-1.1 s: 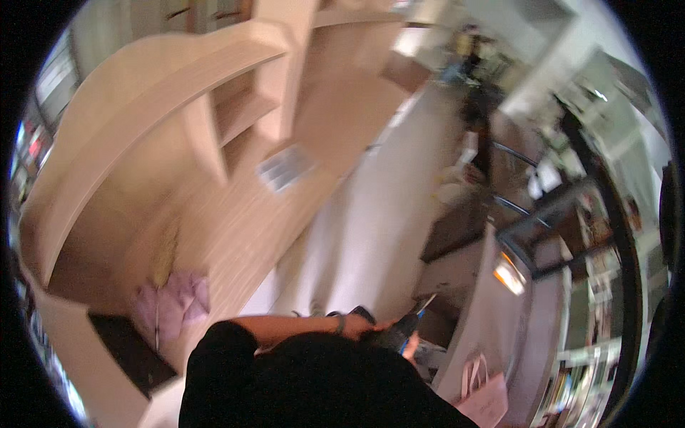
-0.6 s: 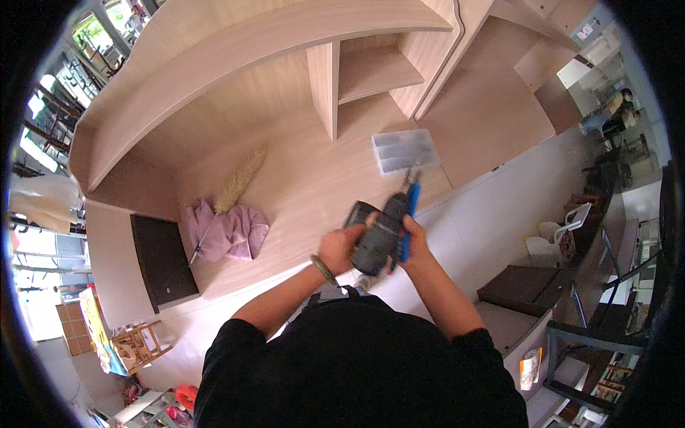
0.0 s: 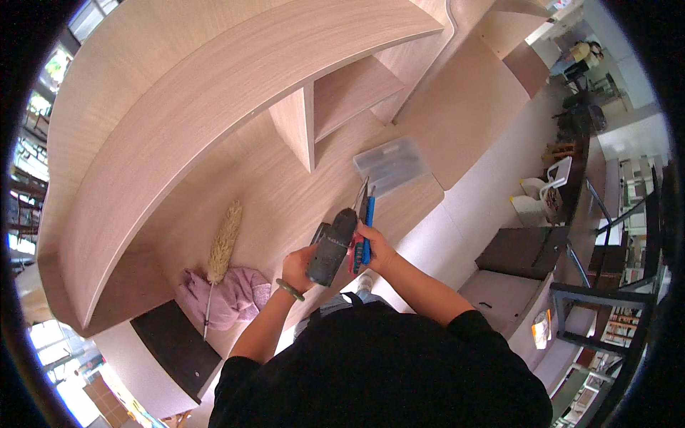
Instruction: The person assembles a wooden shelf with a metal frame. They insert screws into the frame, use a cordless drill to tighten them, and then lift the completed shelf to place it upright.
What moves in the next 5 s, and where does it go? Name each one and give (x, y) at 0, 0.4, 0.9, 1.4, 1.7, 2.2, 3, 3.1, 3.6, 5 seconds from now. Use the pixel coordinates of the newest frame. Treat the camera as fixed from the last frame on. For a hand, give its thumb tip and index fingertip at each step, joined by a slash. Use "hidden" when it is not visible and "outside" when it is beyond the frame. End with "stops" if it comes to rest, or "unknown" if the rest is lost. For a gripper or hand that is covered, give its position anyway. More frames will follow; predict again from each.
bunch of blue and red hand tools: (364, 231) (350, 204) (345, 212) stops
handful of metal screws: hidden hidden hidden (430, 230) (461, 211) (447, 202) hidden hidden hidden hidden
left hand: (326, 268)/(325, 248) (291, 246)/(291, 241) (305, 292)/(309, 282) (427, 219)/(433, 219) (459, 201)/(463, 201) (427, 192)/(432, 193) (378, 176)/(388, 185) (376, 176)/(386, 186) (379, 177)/(385, 186) (355, 129)/(352, 130)
right hand: (355, 224)/(348, 225) (346, 228)/(358, 218) (365, 221)/(372, 213) (426, 233)/(430, 222) (462, 212)/(464, 206) (462, 205)/(457, 202) (446, 221)/(442, 217) (448, 220)/(444, 218) (448, 224)/(444, 223) (449, 230)/(445, 233)

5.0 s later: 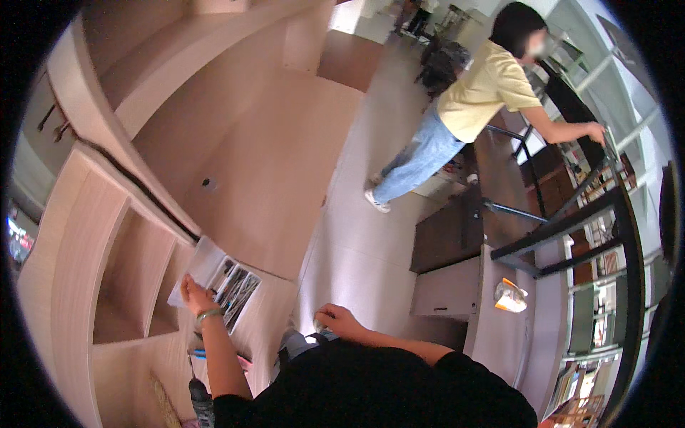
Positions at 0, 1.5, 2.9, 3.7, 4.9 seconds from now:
handful of metal screws: hidden (327, 331) outside outside hidden
left hand: (186, 277)/(186, 276) (312, 326)/(316, 317) outside outside outside
right hand: (317, 317)/(317, 319) (325, 339)/(326, 334) outside outside unknown

